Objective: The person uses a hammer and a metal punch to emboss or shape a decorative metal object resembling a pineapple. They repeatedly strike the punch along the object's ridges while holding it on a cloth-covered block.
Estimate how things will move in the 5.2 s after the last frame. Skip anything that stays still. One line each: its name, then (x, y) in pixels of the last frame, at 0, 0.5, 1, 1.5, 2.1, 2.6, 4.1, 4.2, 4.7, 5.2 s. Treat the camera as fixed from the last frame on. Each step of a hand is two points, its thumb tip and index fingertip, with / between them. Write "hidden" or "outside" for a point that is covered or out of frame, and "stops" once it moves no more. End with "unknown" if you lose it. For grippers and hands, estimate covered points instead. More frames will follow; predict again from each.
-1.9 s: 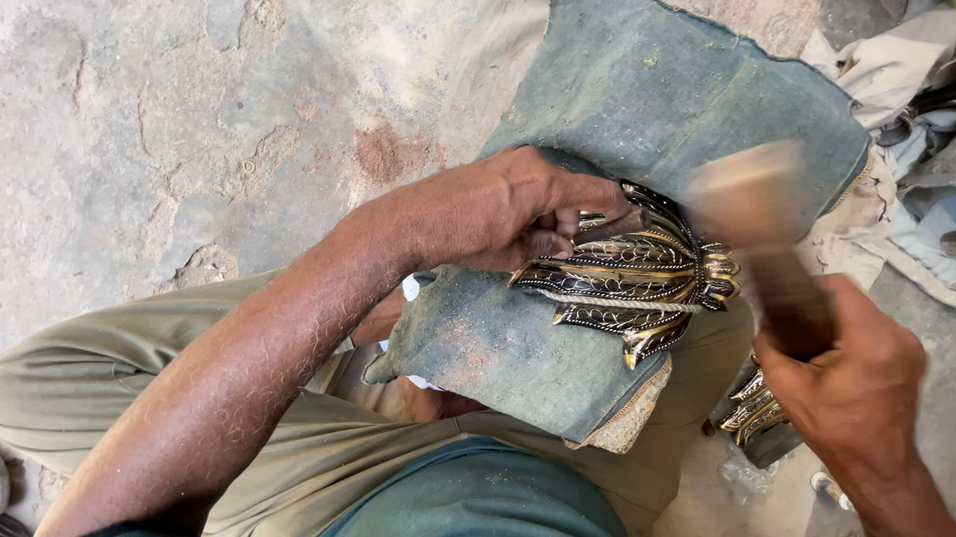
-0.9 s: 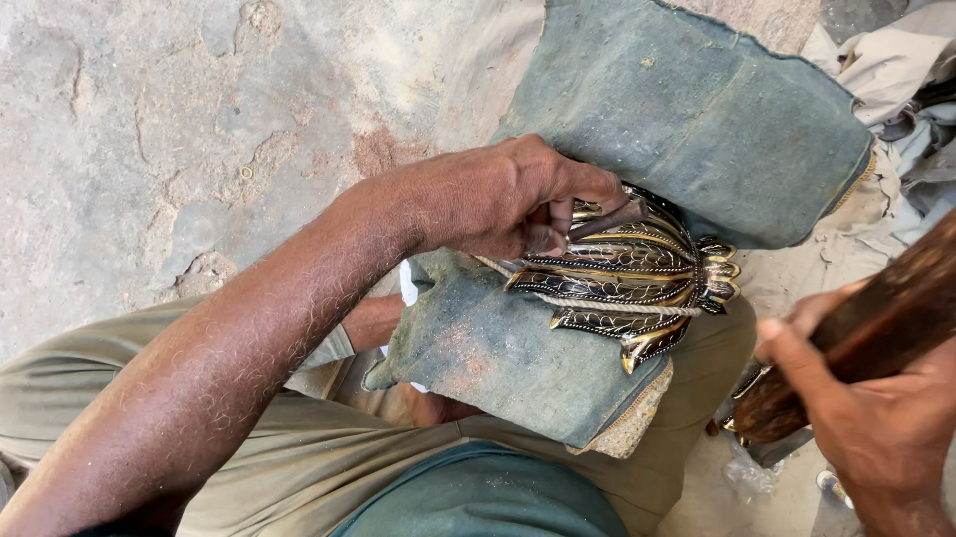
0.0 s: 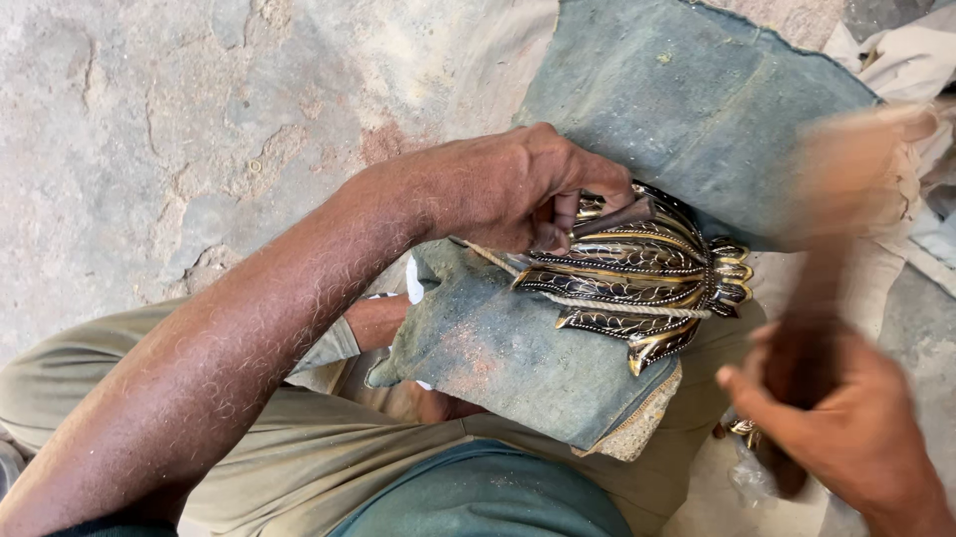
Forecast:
wooden mallet stick: (822, 298) (852, 324) (859, 327) (731, 343) (833, 365) (852, 365) (790, 337) (708, 340) (715, 341) (790, 340)
metal punch: (614, 218) (610, 216) (612, 215) (598, 209) (601, 215) (611, 222) (608, 236) (602, 231) (592, 227) (602, 231)
right hand: (716, 366)/(750, 336) (729, 366)/(758, 337) (741, 354)/(771, 325) (708, 402)/(735, 363) (710, 406)/(746, 341) (719, 384)/(765, 343) (690, 387)/(724, 360) (677, 401)/(714, 368) (671, 397)/(703, 364) (680, 386)/(711, 360)

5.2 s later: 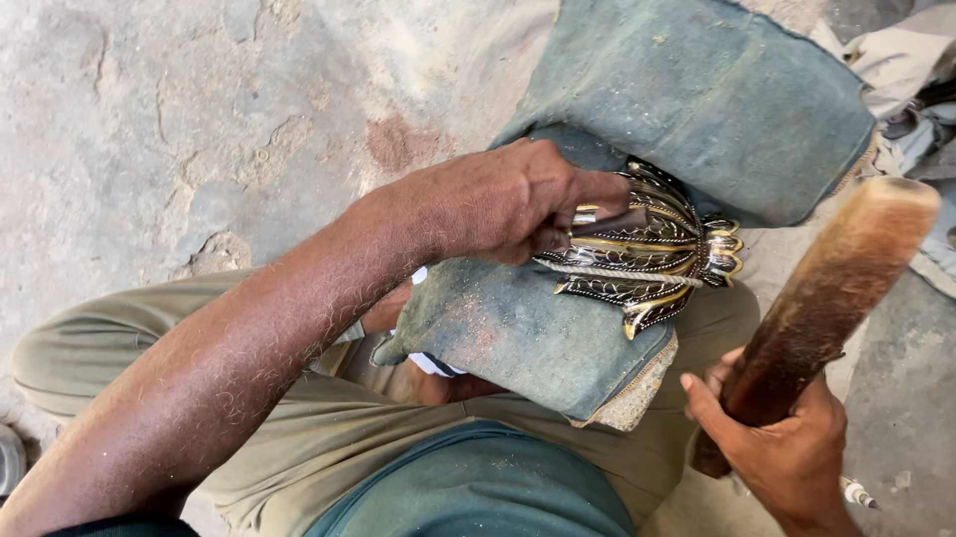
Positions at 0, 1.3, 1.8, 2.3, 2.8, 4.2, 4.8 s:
wooden mallet stick: (799, 325) (798, 355) (656, 485) stops
metal punch: (611, 222) (468, 105) (478, 175) hidden hidden hidden hidden
black and gold pineapple-shaped metal ornament: (638, 249) (638, 249) (638, 249) (662, 260) (675, 258) (677, 249) (707, 246)
blue-green cloth: (639, 145) (639, 145) (639, 145) (639, 145) (647, 113) (628, 128) (628, 128)
thin off-white rope: (618, 274) (618, 274) (618, 274) (618, 274) (618, 274) (642, 284) (602, 285)
left hand: (557, 249)/(636, 211) (488, 177)/(475, 122) (476, 203)/(494, 178) (587, 175)/(520, 169) (595, 201)/(546, 199) (528, 221)/(547, 226) (476, 232)/(491, 225)
right hand: (683, 382)/(714, 356) (731, 380)/(746, 351) (712, 390)/(729, 357) (814, 56)/(844, 35) (745, 14)/outside (804, 294)/(823, 280) (829, 290)/(830, 281)

